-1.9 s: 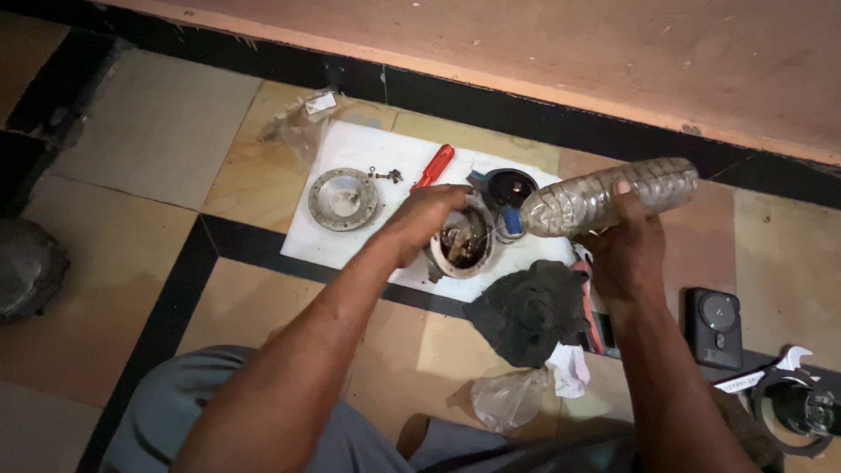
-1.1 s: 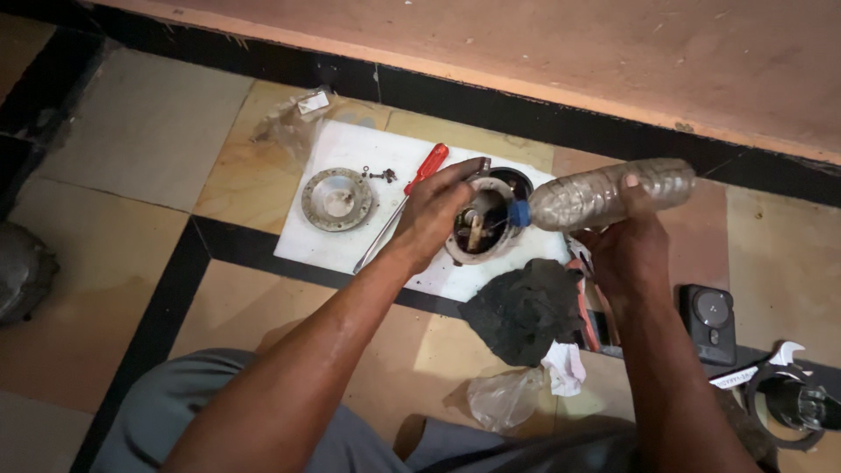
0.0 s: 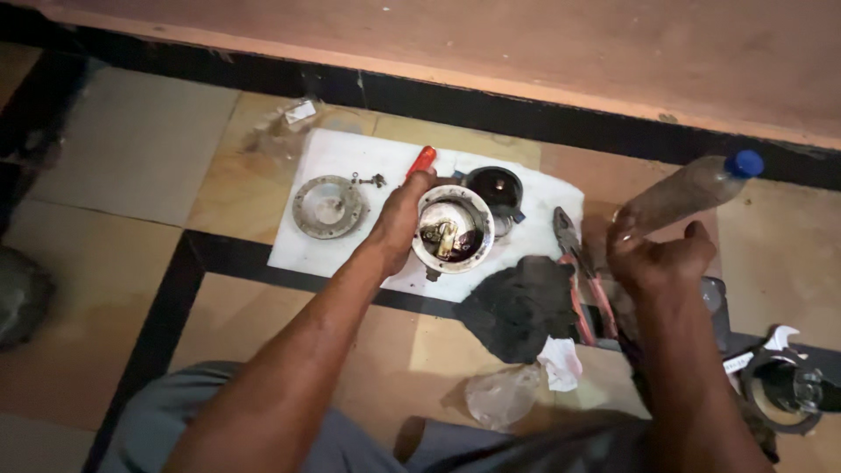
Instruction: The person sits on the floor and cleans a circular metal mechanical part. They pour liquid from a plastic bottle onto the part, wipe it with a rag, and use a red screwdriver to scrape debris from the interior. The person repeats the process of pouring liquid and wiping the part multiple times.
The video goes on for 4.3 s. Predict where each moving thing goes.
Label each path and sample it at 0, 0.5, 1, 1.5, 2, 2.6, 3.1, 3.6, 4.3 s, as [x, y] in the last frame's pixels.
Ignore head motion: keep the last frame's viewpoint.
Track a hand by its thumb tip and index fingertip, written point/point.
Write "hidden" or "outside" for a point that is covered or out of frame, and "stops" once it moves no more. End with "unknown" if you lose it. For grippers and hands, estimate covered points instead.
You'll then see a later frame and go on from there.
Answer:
plastic bottle with blue cap: [683, 194] [667, 201] stops
left hand: [429, 175]/[462, 185] [449, 188]/[464, 202] [453, 193]/[473, 201] [449, 190]/[467, 190] [439, 189]/[462, 185] [436, 182]/[458, 177] [439, 183]/[457, 177] [436, 187]/[448, 175] [440, 191]/[451, 182]
right hand: [692, 229]/[640, 210] [495, 280]/[475, 233] [495, 291]/[473, 237] [487, 295]/[465, 235] [474, 300]/[460, 231] [483, 290]/[464, 223] [490, 284]/[470, 220] [488, 287]/[463, 227] [477, 301]/[463, 228]

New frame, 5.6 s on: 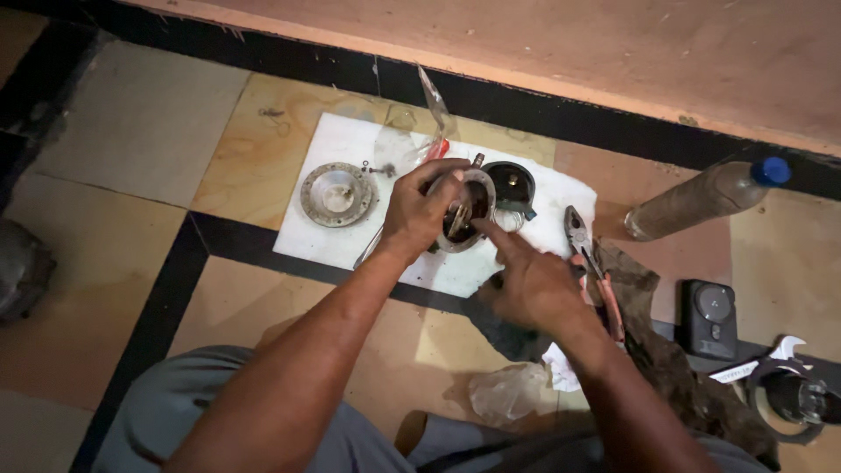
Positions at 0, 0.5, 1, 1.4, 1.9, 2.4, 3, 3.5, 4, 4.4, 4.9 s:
round metal housing with inner lever: [463, 210] [467, 212] [459, 211] [468, 216] [466, 212] [472, 214] [466, 211] [455, 203] [450, 199] [453, 196] [429, 178]
olive-brown rag: [660, 351] [660, 351] [660, 351] [660, 351] [660, 351] [660, 351] [660, 351] [660, 351] [654, 334] [649, 285] [606, 313]
left hand: [459, 177]/[469, 169] [461, 181]/[473, 173] [454, 177]/[468, 172] [458, 182]/[476, 175] [454, 176]/[472, 169] [458, 178]/[475, 170] [459, 178]/[473, 170] [436, 168]/[452, 156] [427, 163]/[446, 150] [432, 160]/[449, 147] [399, 141]/[421, 127]
right hand: [487, 291]/[476, 214] [489, 276]/[483, 206] [484, 296]/[479, 223] [478, 289]/[479, 221] [475, 289]/[479, 212] [480, 281]/[483, 208] [503, 279]/[487, 214] [579, 297]/[588, 268] [636, 293]/[655, 311] [652, 223]/[641, 221] [654, 296]/[649, 274]

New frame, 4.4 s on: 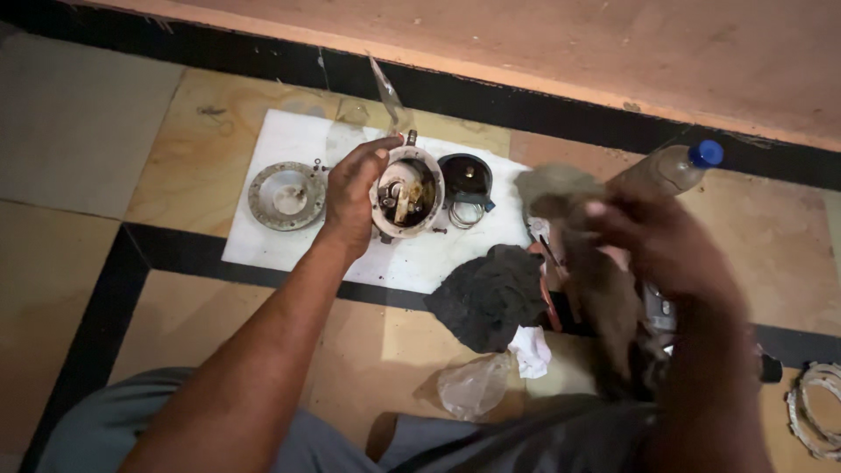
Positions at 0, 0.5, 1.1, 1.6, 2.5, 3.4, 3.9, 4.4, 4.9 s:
round metal housing with inner lever: [406, 192] [381, 175] [399, 183] [422, 192] [421, 210] [424, 193] [437, 202] [446, 196] [413, 186]
olive-brown rag: [594, 269] [564, 299] [552, 258] [495, 221] [541, 260] [478, 229] [541, 273] [543, 274] [467, 233]
left hand: [382, 156]/[399, 143] [346, 138]/[369, 124] [371, 146]/[390, 132] [404, 153]/[418, 143] [412, 168]/[432, 171] [422, 179]/[422, 153] [441, 200]/[438, 164] [456, 214]/[449, 166] [403, 177]/[406, 143]
right hand: [596, 210]/[588, 208] [607, 280]/[601, 259] [603, 201]/[592, 207] [518, 200]/[514, 199] [452, 246]/[428, 190] [485, 205]/[489, 191] [447, 237]/[446, 217] [466, 221]/[470, 205] [477, 211]/[488, 190]

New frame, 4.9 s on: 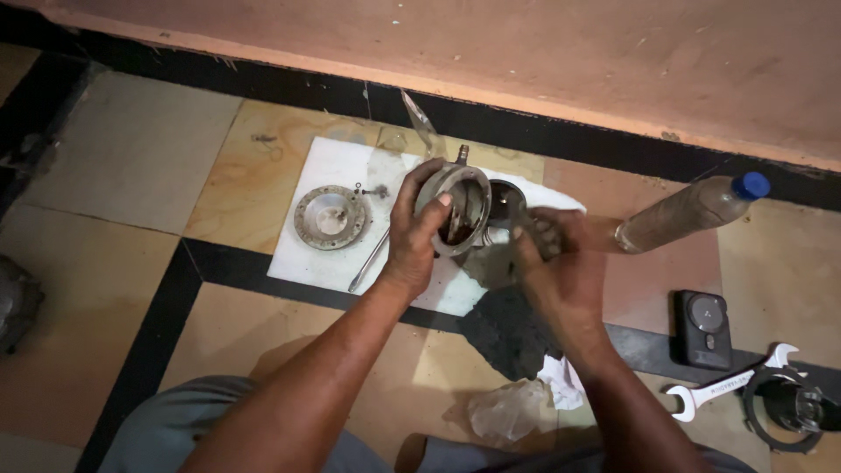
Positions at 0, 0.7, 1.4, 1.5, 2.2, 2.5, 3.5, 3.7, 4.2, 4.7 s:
round metal housing with inner lever: [453, 209] [466, 213] [471, 217] [471, 217] [479, 230] [462, 214] [467, 232] [456, 226] [434, 256] [407, 238]
olive-brown rag: [506, 256] [578, 296] [574, 294] [583, 295] [521, 262] [583, 306] [515, 270] [588, 290] [553, 266] [545, 282]
left hand: [445, 200]/[447, 167] [458, 206]/[458, 174] [465, 217]/[465, 178] [463, 217]/[461, 178] [456, 206]/[478, 174] [437, 194]/[458, 161] [448, 204]/[477, 193] [436, 200]/[463, 184] [434, 224]/[439, 218] [500, 233]/[499, 223]
right hand: [516, 235]/[527, 214] [489, 264]/[472, 242] [476, 257]/[476, 239] [483, 255]/[483, 241] [526, 229]/[529, 217] [487, 255]/[491, 240] [503, 239]/[503, 225] [482, 268]/[481, 255] [570, 225]/[557, 207] [678, 206]/[725, 223]

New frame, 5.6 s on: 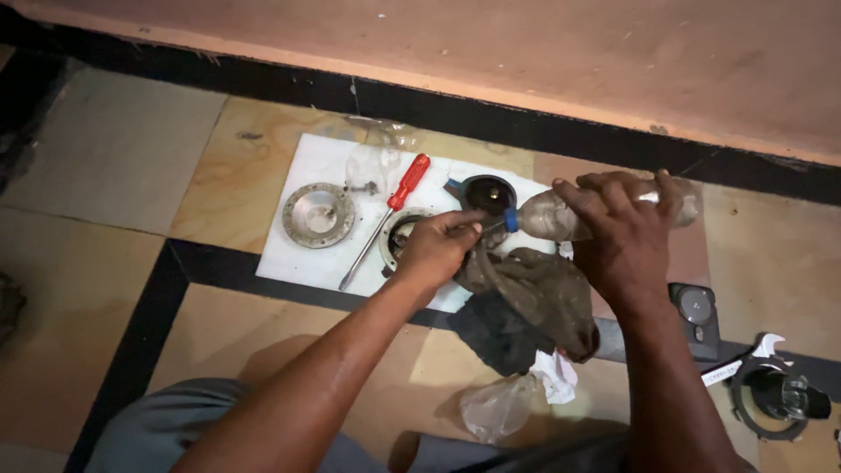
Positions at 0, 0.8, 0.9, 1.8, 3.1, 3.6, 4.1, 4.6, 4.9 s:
plastic bottle with blue cap: [607, 210] [605, 211] [604, 211] [669, 211] [647, 228] stops
round metal housing with inner lever: [401, 238] [401, 238] [401, 238] [401, 238] [423, 244] stops
left hand: [479, 230]/[484, 219] [483, 232]/[485, 226] [483, 232]/[485, 227] [487, 222]/[487, 197] [418, 289]/[417, 199] [426, 294]/[422, 202] stops
right hand: [577, 226]/[557, 185] [577, 228]/[559, 188] [575, 234]/[557, 187] [641, 213]/[682, 185] [435, 279]/[432, 257] [450, 247]/[449, 239] [449, 271]/[444, 260] [446, 267]/[447, 261] [447, 258]/[446, 253]

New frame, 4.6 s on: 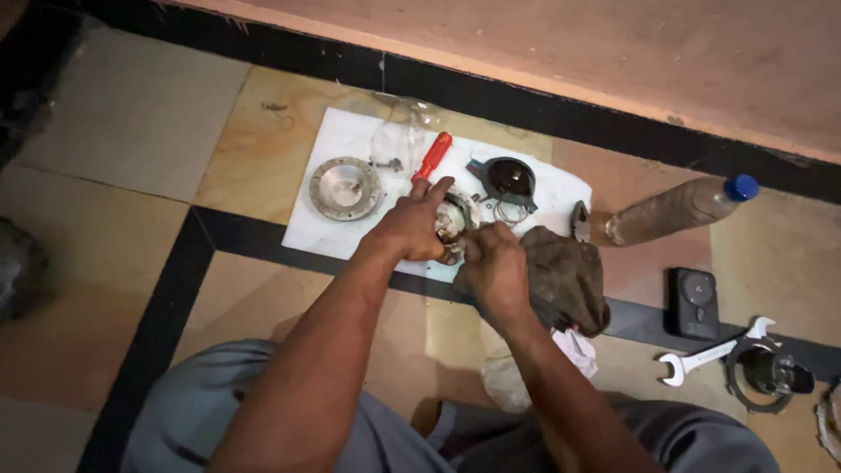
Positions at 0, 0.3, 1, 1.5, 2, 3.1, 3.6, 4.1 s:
olive-brown rag: [561, 273] [561, 277] [563, 276] [560, 274] [560, 276] [559, 272] [559, 272] [513, 254]
right hand: [467, 244]/[468, 237] [469, 234]/[468, 229] [471, 208]/[469, 200] [469, 204]/[470, 195] [473, 214]/[475, 208] [473, 242]/[470, 233] [477, 233]/[477, 226] [524, 241]/[521, 216]

